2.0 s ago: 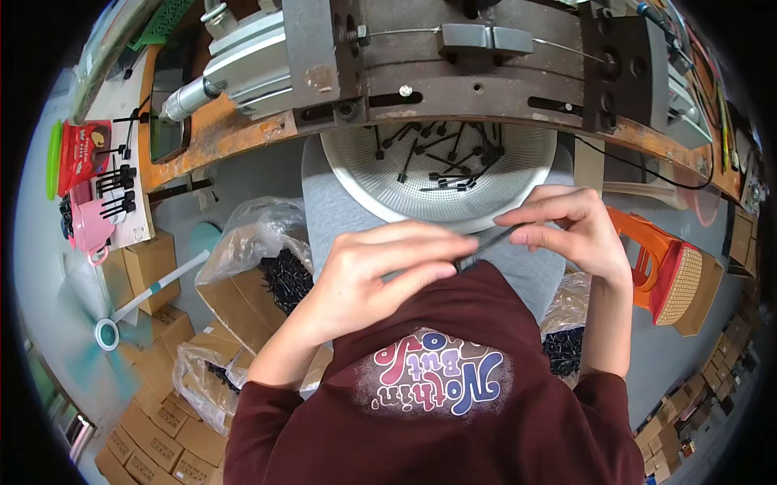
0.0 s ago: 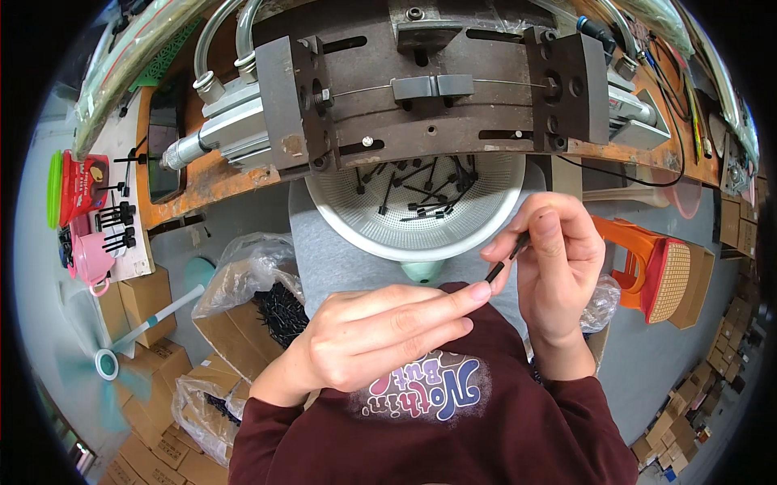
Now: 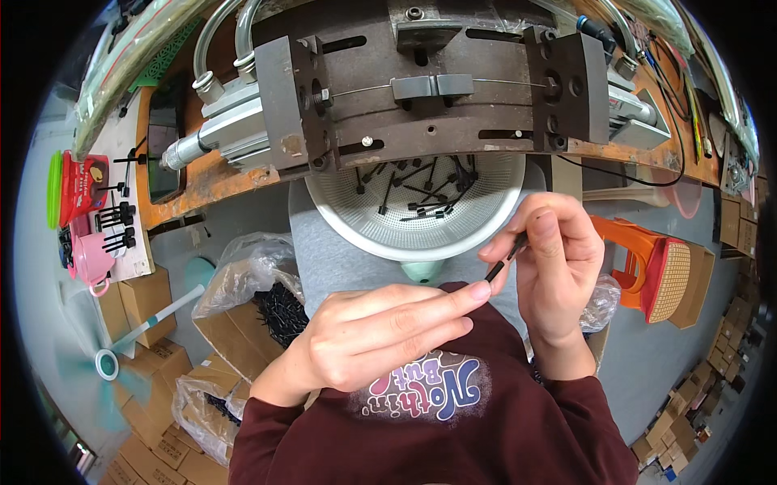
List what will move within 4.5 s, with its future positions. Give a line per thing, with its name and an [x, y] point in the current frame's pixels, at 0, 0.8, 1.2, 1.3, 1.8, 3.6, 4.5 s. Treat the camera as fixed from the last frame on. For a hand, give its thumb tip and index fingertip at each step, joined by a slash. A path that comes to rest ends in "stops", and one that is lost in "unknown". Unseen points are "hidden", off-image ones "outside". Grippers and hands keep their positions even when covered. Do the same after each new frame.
black plastic stem with knob: [498, 268] [498, 262] [441, 86] [437, 79] [442, 75] hidden hidden
left hand: [445, 334]/[460, 316] [446, 329]/[462, 308] [444, 193]/[448, 158] [447, 181]/[448, 149] [443, 177]/[447, 151] unknown
right hand: [538, 221]/[511, 215] [524, 229]/[501, 208] [527, 229]/[522, 191] [526, 229]/[519, 201] outside unknown

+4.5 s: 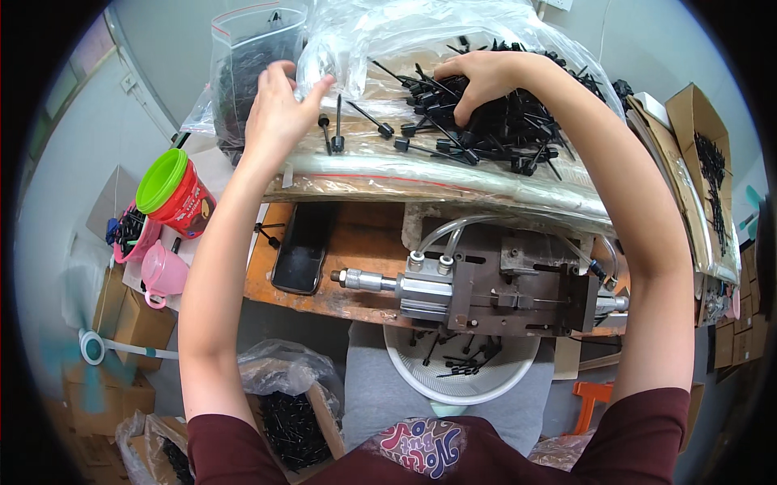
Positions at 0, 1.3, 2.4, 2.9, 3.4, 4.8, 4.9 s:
pile of black plastic stems: [504, 107] [527, 137] stops
black plastic stem with knob: hidden [489, 252] [515, 290] [530, 294] hidden hidden hidden
black plastic stem with knob: hidden hidden [573, 160] [539, 318] [514, 291] hidden hidden
left hand: [332, 84]/[298, 81] [494, 296]/[495, 266] [505, 349]/[510, 335] [523, 350]/[533, 305] [505, 348]/[511, 336] [538, 329]/[553, 308] [533, 342]/[549, 324]
right hand: [469, 123]/[442, 77] [565, 172]/[563, 154] [587, 174]/[581, 159] [578, 296]/[574, 276] [558, 164]/[548, 126] [572, 262]/[553, 267] [569, 273]/[549, 277]

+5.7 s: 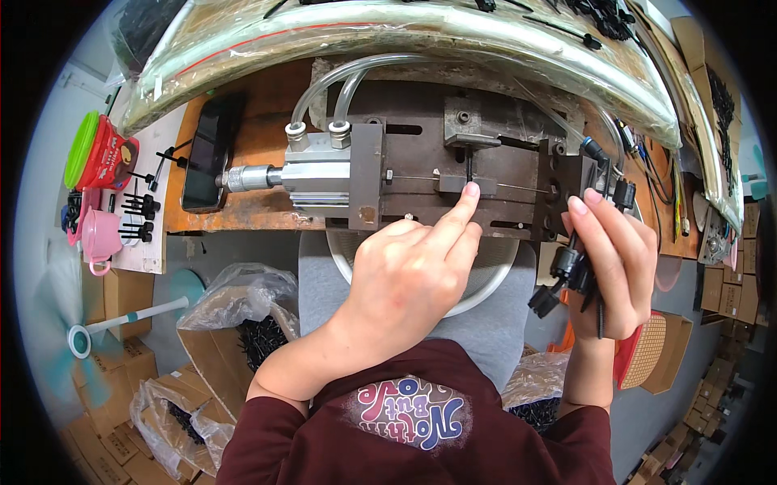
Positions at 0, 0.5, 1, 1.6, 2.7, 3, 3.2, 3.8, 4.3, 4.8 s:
bunch of black plastic stems: [585, 252] [562, 255] [581, 267] [585, 245] [609, 229] [599, 252] [587, 274] hidden hidden hidden
black plastic stem with knob: [470, 172] [466, 221] hidden hidden hidden hidden hidden hidden hidden hidden
black plastic stem with knob: hidden [495, 231] [471, 174] hidden hidden hidden hidden hidden hidden hidden
black plastic stem with knob: hidden hidden hidden hidden [476, 219] [472, 178] [471, 177] hidden hidden hidden
black plastic stem with knob: hidden hidden hidden hidden hidden hidden hidden [580, 257] [565, 267] [465, 186]
left hand: [459, 255]/[463, 236] [476, 297]/[499, 255] [451, 258]/[462, 234] [479, 310]/[488, 279] [465, 306]/[473, 273] [460, 258]/[465, 236] [464, 256]/[468, 233] [455, 274]/[471, 246] [461, 262]/[470, 235] [457, 279]/[466, 244]
right hand: [568, 229]/[577, 199] [543, 234]/[542, 202] [551, 233]/[586, 238] [554, 230]/[569, 216] [632, 222]/[618, 209] [578, 244]/[595, 230] [567, 252]/[578, 236] [545, 244]/[567, 232] [539, 265]/[552, 262] [524, 42]/[535, 24]

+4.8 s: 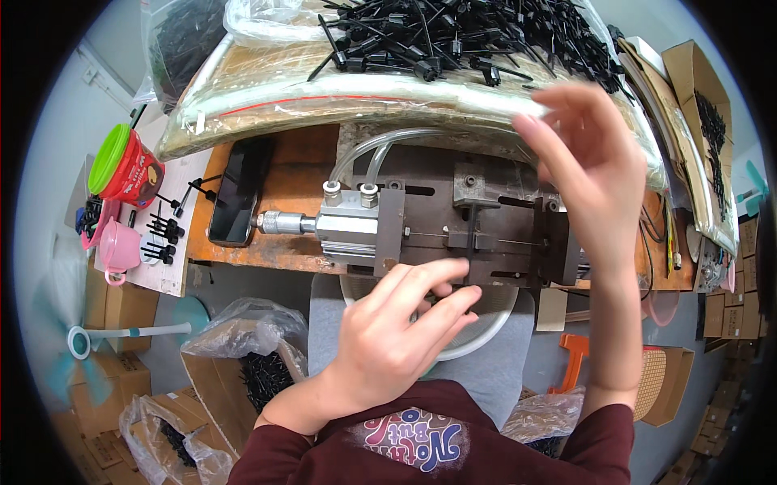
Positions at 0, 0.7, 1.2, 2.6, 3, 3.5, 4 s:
pile of black plastic stems: [467, 34] [490, 31] [476, 71] stops
black plastic stem with knob: hidden hidden hidden [481, 268] [474, 234] [472, 298] hidden
black plastic stem with knob: hidden hidden hidden [577, 218] [567, 271] [518, 303] [474, 254]
left hand: [461, 321]/[470, 292] [465, 301]/[470, 283] [470, 307]/[471, 289] [470, 331]/[483, 307] [461, 304]/[468, 284] [462, 331]/[450, 285] [464, 319]/[471, 295]
right hand: [522, 121]/[533, 101] [375, 50]/[410, 16] [509, 67]/[496, 41] [578, 219]/[574, 200] [558, 257]/[568, 267] [510, 291]/[526, 301] [528, 289]/[539, 257]

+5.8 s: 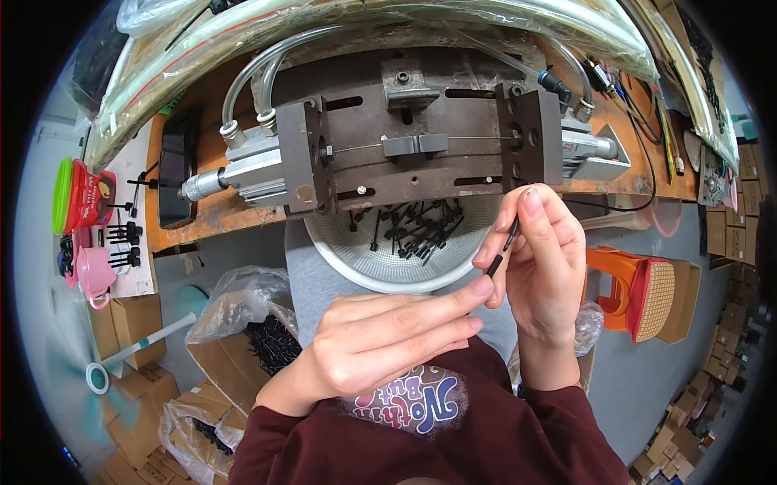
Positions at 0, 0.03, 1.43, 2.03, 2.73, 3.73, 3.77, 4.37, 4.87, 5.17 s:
black plastic stem with knob: [498, 261] [498, 261] [478, 270] [455, 230] [417, 131] hidden hidden hidden hidden hidden
bunch of black plastic stems: hidden hidden hidden hidden outside [527, 86] [524, 97] [617, 153] [554, 237] [498, 251]
black plastic stem with knob: hidden hidden hidden hidden hidden hidden hidden [418, 143] [414, 147] [413, 187]
left hand: [454, 340]/[468, 315] [454, 341]/[468, 316] [445, 332]/[454, 307] [436, 304]/[441, 271] [429, 221]/[428, 199] [445, 249]/[438, 167] [446, 254]/[450, 185] [431, 228]/[430, 198] [439, 237]/[439, 190] [466, 321]/[487, 272]
right hand: [536, 195]/[499, 217] [535, 196]/[499, 217] [491, 238]/[496, 225] [466, 163]/[462, 136] outside [487, 122]/[472, 113] [479, 141]/[463, 132] [589, 142]/[595, 107] [533, 201]/[533, 165] [488, 227]/[485, 181]

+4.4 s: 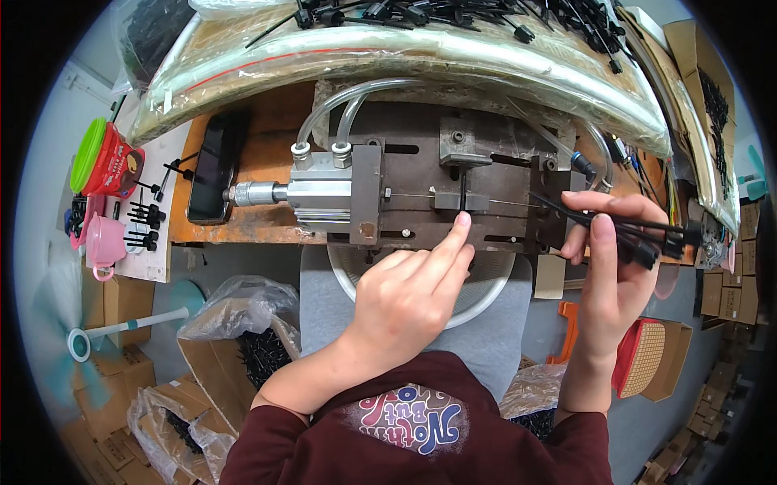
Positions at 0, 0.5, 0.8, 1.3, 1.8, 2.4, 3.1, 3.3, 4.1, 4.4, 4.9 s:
bunch of black plastic stems: [625, 233] [565, 295] [519, 302] [563, 291] [526, 289] [565, 264] hidden hidden hidden hidden hidden
black plastic stem with knob: [464, 200] [463, 205] [456, 239] hidden hidden hidden hidden hidden hidden hidden hidden
black plastic stem with knob: hidden hidden hidden [463, 195] [462, 212] hidden hidden hidden hidden hidden hidden
black plastic stem with knob: hidden hidden hidden hidden hidden hidden [464, 209] [464, 191] hidden hidden hidden
black plastic stem with knob: hidden hidden hidden hidden hidden hidden [575, 253] [571, 236] [463, 193] [465, 193] hidden
left hand: [458, 274]/[463, 249] [465, 283]/[475, 244] [484, 358]/[512, 319] [458, 271]/[464, 247] [496, 349]/[513, 305] [449, 271]/[459, 244] [454, 281]/[467, 257] [453, 273]/[461, 248] outside outside [366, 42]/outside
right hand: [605, 222]/[615, 194] [551, 263]/[558, 236] [512, 281]/[518, 244] [544, 261]/[554, 223] [518, 267]/[520, 234] [555, 244]/[565, 223] [551, 246]/[568, 205] [560, 257]/[578, 196] [458, 270]/[466, 252] [462, 273]/[471, 255] [442, 12]/outside

